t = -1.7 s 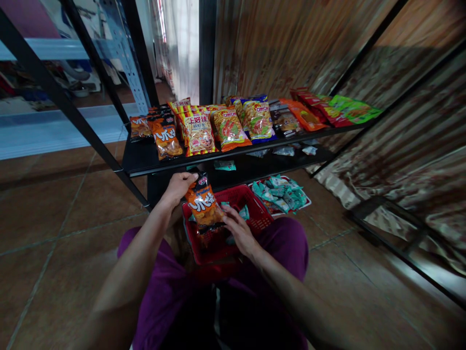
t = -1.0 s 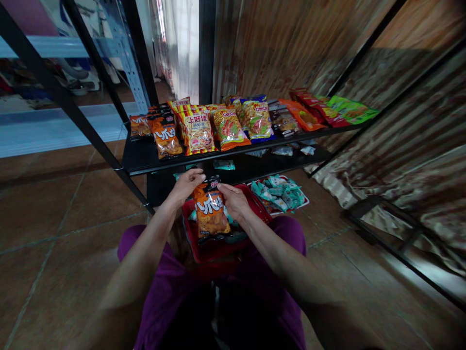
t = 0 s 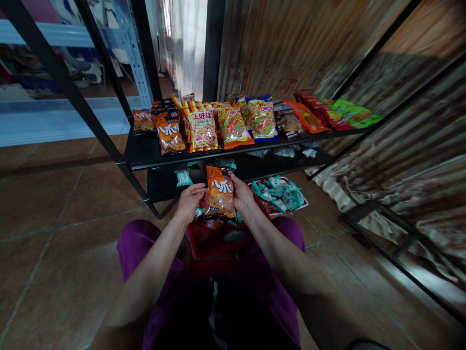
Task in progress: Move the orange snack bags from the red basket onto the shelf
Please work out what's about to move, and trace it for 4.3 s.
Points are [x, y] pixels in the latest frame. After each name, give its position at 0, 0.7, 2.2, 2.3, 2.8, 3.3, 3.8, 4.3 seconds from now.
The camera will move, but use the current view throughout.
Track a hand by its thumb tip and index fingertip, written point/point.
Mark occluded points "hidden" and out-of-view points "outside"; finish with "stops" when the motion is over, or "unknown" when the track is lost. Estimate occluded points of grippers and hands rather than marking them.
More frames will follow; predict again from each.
orange snack bag: [220, 193] [218, 190] [214, 188] [212, 185] [214, 185] [207, 185] [205, 190] [205, 189]
left hand: [209, 191]/[206, 186] [208, 191]/[209, 187] [208, 204]/[203, 186] [206, 202]/[202, 185] [212, 206]/[209, 192] [202, 188]/[197, 182] [202, 178]/[195, 174] [195, 177]/[195, 174]

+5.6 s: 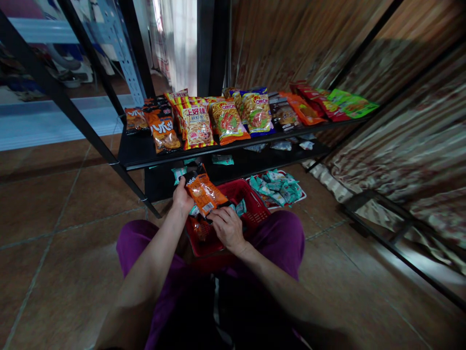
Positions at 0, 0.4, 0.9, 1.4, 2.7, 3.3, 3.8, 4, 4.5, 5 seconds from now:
orange snack bag: [205, 193] [205, 193] [203, 192] [205, 194] [202, 195] [216, 189] [215, 189] [214, 187] [210, 188] [197, 186]
left hand: [183, 176]/[191, 176] [183, 176]/[192, 175] [182, 176]/[191, 175] [184, 178]/[193, 176] [183, 180]/[190, 179] [190, 178]/[198, 177] [201, 188]/[199, 186] [209, 197]/[206, 195] [211, 207]/[207, 198] [192, 208]/[188, 193]
right hand: [215, 218]/[206, 217] [215, 220]/[206, 217] [223, 200]/[224, 196] [227, 199]/[226, 199] [218, 218]/[207, 204] [223, 201]/[226, 190] [225, 195]/[225, 199] [223, 193]/[221, 197] [219, 198]/[219, 198] [204, 197]/[204, 189]

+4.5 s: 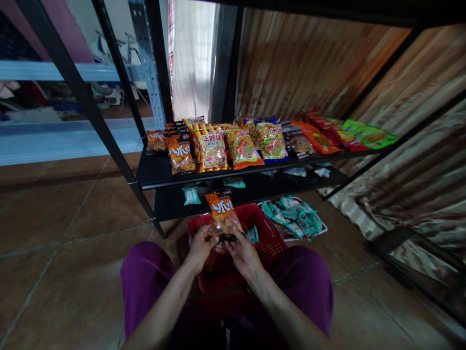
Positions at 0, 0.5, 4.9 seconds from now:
orange snack bag: [223, 215] [210, 212] [150, 146]
left hand: [223, 237]/[219, 226] [204, 236]/[200, 218] [154, 152]/[147, 143]
right hand: [232, 227]/[232, 227] [217, 226]/[217, 216] unknown

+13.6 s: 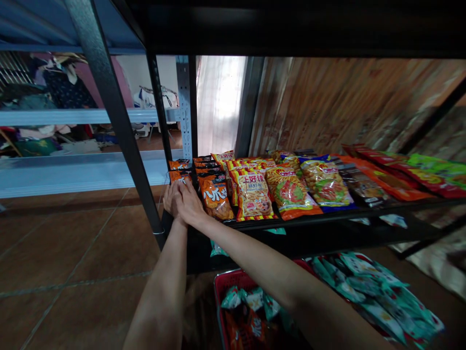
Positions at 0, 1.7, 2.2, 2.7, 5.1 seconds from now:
orange snack bag: hidden hidden hidden [277, 305] [293, 307]

